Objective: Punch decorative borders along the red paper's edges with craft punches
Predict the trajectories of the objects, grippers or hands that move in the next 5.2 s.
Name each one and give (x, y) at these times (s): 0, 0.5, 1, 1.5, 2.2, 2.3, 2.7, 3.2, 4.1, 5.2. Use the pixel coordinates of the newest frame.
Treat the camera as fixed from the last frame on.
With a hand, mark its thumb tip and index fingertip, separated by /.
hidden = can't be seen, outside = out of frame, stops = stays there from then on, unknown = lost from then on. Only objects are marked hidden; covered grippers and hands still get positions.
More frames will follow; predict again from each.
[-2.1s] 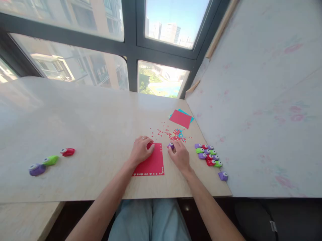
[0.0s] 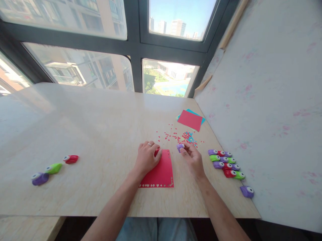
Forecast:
purple craft punch: (181, 147) (176, 158) (174, 158) (174, 158) (174, 157) (174, 156) (173, 155) (173, 157) (170, 158) (170, 159)
right hand: (181, 149)/(181, 144) (178, 159)/(175, 154) (176, 159)/(173, 155) (176, 159)/(172, 154) (175, 159)/(172, 153) (175, 159)/(172, 154) (174, 159)/(172, 153) (174, 160)/(171, 153) (172, 161)/(170, 155) (179, 156)/(180, 156)

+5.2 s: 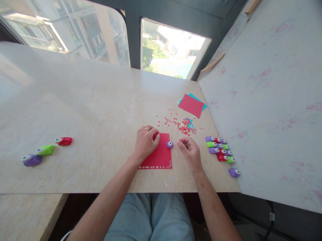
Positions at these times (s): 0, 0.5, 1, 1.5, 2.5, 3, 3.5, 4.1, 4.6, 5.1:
purple craft punch: (170, 145) (170, 145) (169, 145) (169, 145) (169, 145) (181, 141) (194, 143) (187, 138) (181, 136) (95, 159)
right hand: (179, 142)/(179, 142) (170, 141)/(177, 148) (169, 143)/(177, 148) (169, 144)/(178, 147) (170, 142)/(177, 148) (173, 139)/(178, 132) (191, 139)/(190, 137) (186, 136)/(184, 135) (177, 136)/(179, 134) (96, 162)/(88, 160)

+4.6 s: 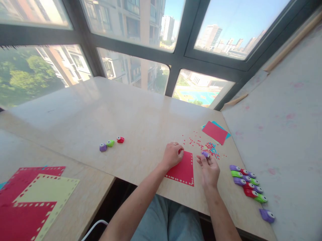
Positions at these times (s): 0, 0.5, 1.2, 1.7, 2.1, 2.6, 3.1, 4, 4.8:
purple craft punch: (206, 155) (142, 155) (121, 143) stops
purple craft punch: (240, 181) (240, 181) (240, 181) (240, 181) (240, 181) (240, 181) (229, 179) (199, 157) (200, 155)
right hand: (202, 154)/(203, 154) (143, 157)/(140, 154) (128, 148)/(129, 141) (152, 161)/(150, 156) (195, 173)/(192, 168) (236, 182)/(245, 178) (229, 176)/(228, 177) (199, 158)/(197, 152) (199, 158)/(199, 152)

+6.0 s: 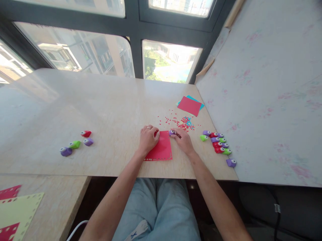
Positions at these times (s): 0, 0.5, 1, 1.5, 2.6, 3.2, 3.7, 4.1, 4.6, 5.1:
red paper with punched border: (158, 145) (159, 146) (159, 146) (158, 137) (157, 138) (158, 140) stops
left hand: (158, 132)/(159, 133) (159, 133)/(159, 132) (158, 132)/(159, 134) (158, 123)/(157, 126) (158, 123)/(157, 127) (159, 124)/(158, 127) stops

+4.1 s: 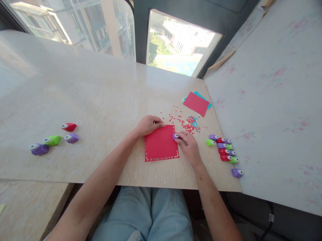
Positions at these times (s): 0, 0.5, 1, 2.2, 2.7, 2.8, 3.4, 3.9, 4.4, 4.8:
right hand: (177, 139)/(175, 132) (177, 138)/(174, 131) (177, 138)/(175, 132) (176, 138)/(175, 132) (176, 138)/(176, 132) (176, 138)/(176, 132) (177, 138)/(176, 132) (178, 138)/(179, 131) (181, 131)/(184, 138) (176, 133)/(182, 140)

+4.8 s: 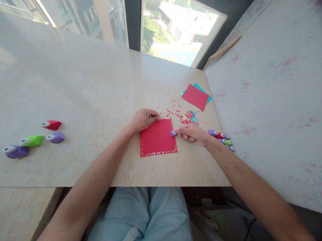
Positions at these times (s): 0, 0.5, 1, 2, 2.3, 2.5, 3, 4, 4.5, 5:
red paper with punched border: (157, 137) (158, 137) (158, 138) (156, 138) (156, 139) (155, 140) (155, 141) (157, 144) (158, 145) hidden
purple craft punch: (173, 133) (173, 133) (173, 134) (176, 133) (176, 134) (177, 131) (192, 130) (110, 137) (55, 143) (36, 140)
left hand: (159, 117)/(159, 120) (159, 118)/(160, 120) (160, 118)/(160, 120) (152, 125)/(152, 117) (153, 125)/(152, 121) (150, 126)/(150, 122) (148, 127)/(151, 125) unknown
right hand: (174, 130)/(180, 136) (173, 132)/(181, 136) (172, 132)/(180, 136) (178, 129)/(181, 134) (179, 131)/(179, 129) (174, 132)/(175, 128) (190, 128)/(188, 129) unknown

